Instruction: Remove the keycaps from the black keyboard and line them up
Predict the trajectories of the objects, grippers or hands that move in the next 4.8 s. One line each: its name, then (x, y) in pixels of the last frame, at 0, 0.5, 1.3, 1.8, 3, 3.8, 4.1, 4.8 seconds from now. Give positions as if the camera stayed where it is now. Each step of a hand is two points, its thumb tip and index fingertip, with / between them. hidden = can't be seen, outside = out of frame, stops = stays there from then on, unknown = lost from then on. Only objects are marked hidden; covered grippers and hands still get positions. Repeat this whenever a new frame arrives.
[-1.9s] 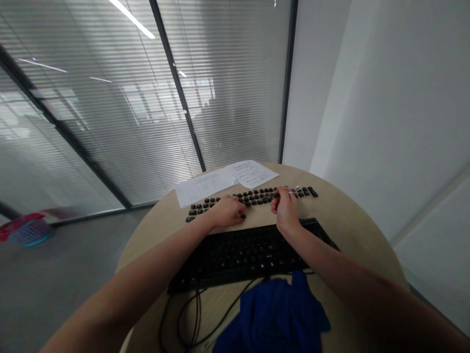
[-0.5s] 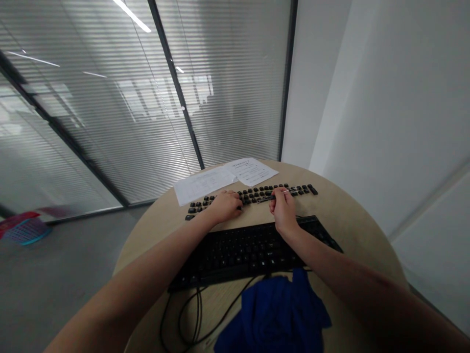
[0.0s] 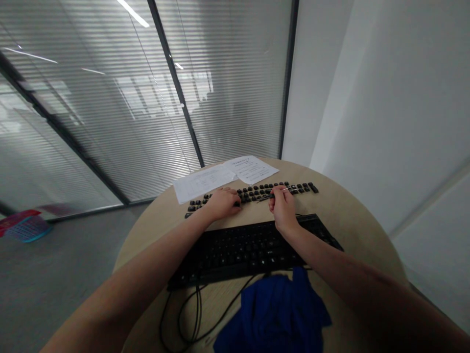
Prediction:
wire keycap puller: (272, 195) (272, 195) (271, 195) (271, 195) hidden (261, 196) (253, 209) (243, 237)
left hand: (238, 208)/(239, 205) (237, 208)/(238, 206) (237, 209)/(239, 211) (242, 212)/(245, 215) (236, 208)/(240, 206) (235, 233)/(237, 223) (235, 240)/(241, 229) (233, 242)/(237, 234)

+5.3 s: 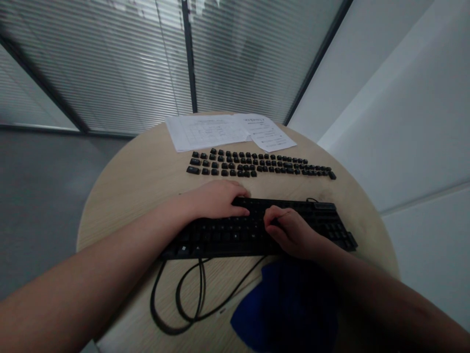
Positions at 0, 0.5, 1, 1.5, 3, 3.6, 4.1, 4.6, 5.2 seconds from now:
wire keycap puller: (272, 222) (284, 208) (288, 204) (289, 207) (286, 186) hidden hidden (308, 185) (290, 207)
black keycap: hidden (264, 219) (263, 214) (263, 215) (268, 184) (259, 174) stops
left hand: (247, 213)/(248, 203) (246, 213)/(249, 203) (260, 217)/(265, 217) (262, 221)/(262, 220) (243, 203)/(242, 198) (235, 196)/(227, 197) (235, 195)/(227, 197) (237, 188)/(228, 196) (234, 179)/(224, 191)
right hand: (262, 227)/(267, 233) (287, 202)/(281, 214) (295, 193)/(284, 203) (293, 194)/(284, 205) (268, 189)/(266, 185) (260, 176)/(259, 175) (259, 175)/(258, 173) (316, 160)/(286, 178) (289, 201)/(280, 207)

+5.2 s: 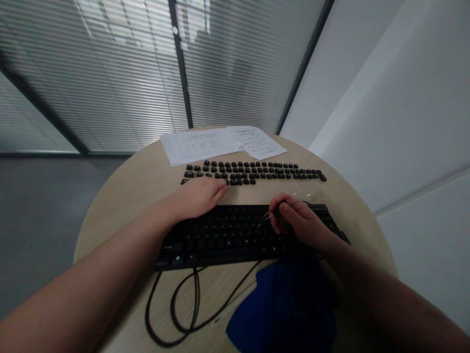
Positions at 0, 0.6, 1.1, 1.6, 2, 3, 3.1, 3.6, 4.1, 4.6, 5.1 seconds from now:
wire keycap puller: (278, 210) (275, 212) (271, 224) (278, 209) (278, 209) (290, 212) (287, 218) (282, 195) (286, 189) (290, 182) (294, 175)
black keycap: hidden hidden hidden (260, 223) (254, 220) (267, 212) (267, 218) (264, 196) (259, 182) stops
left hand: (226, 188)/(218, 200) (227, 191)/(217, 202) (232, 196)/(223, 206) (232, 197)/(223, 206) (252, 223)/(257, 220) (261, 225)/(266, 221) (262, 226)/(265, 223) (241, 197)/(239, 198) (224, 177)/(225, 180) stops
right hand: (275, 204)/(270, 211) (266, 215)/(268, 223) (261, 229)/(265, 233) (279, 201)/(276, 212) (278, 198)/(273, 208) (272, 210)/(265, 214) (265, 220)/(262, 220) (264, 202)/(263, 198) (260, 185)/(259, 183) (260, 184)/(259, 183) (289, 162)/(278, 172)

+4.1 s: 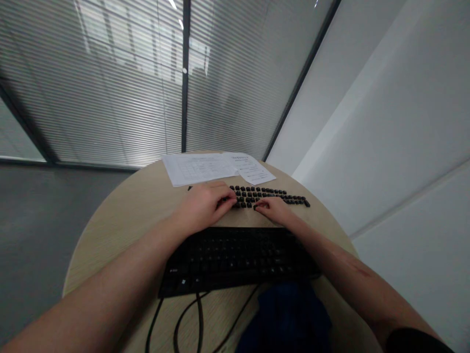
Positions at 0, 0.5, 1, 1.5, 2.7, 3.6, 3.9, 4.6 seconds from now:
wire keycap puller: (283, 213) (287, 207) (290, 201) (287, 226) (278, 242) (289, 231) (289, 234) (293, 238)
left hand: (234, 200)/(233, 203) (232, 200)/(232, 203) (233, 203)/(232, 206) (234, 215)/(228, 221) (233, 230)/(228, 232) (262, 245)/(266, 241) (267, 250)/(268, 250) (271, 247)/(274, 243)
right hand: (256, 208)/(255, 207) (257, 208)/(255, 206) (286, 190)/(276, 198) (287, 228)/(280, 225) (270, 247)/(273, 252) (293, 223)/(283, 234) (292, 221)/(283, 234) (277, 237)/(271, 240)

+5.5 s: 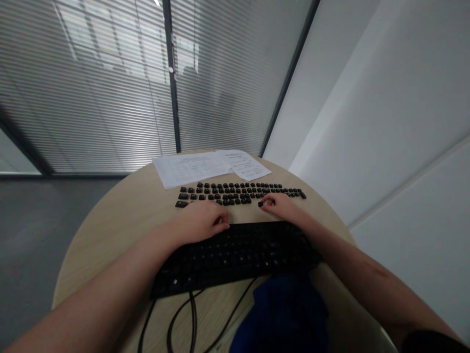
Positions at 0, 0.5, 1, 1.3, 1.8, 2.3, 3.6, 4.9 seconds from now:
wire keycap puller: hidden hidden hidden (295, 208) (283, 225) (285, 227) (282, 236) (280, 235)
left hand: (227, 226)/(223, 228) (228, 231)/(217, 232) (232, 227)/(217, 229) (229, 220)/(216, 226) (227, 224)/(215, 230) (227, 228)/(217, 228) (227, 230)/(219, 229) (264, 246)/(266, 243)
right hand: (263, 208)/(261, 205) (258, 205)/(257, 202) (263, 198)/(261, 197) (296, 192)/(281, 205) (286, 223)/(278, 226) (286, 214)/(280, 227) (281, 226)/(279, 238) (275, 227)/(269, 238)

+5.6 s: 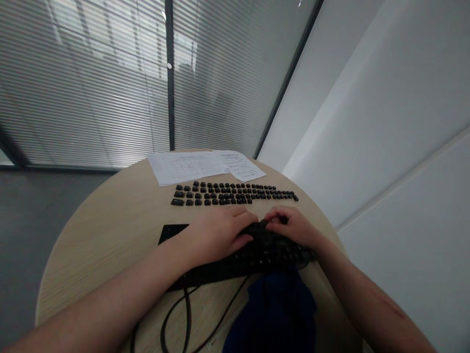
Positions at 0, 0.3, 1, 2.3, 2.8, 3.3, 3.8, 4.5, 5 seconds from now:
wire keycap puller: (283, 220) hidden hidden (285, 227) (280, 233) (284, 237) (286, 235) (286, 236) (282, 235)
black keycap: (264, 223) (260, 203) (256, 201) stops
left hand: (247, 237)/(252, 227) (219, 226)/(215, 228) (220, 227)/(216, 228) (224, 228)/(215, 231) (223, 228)/(216, 231) (225, 228)/(216, 230) (224, 228)/(215, 231) (224, 227)/(216, 229) (240, 243)/(239, 221)
right hand: (263, 226)/(263, 223) (260, 204)/(260, 203) (263, 197)/(261, 196) (283, 218)/(279, 233) (276, 226)/(277, 240) (281, 229)/(277, 240) (285, 225)/(279, 240) (287, 223)/(280, 239) (273, 236)/(276, 242)

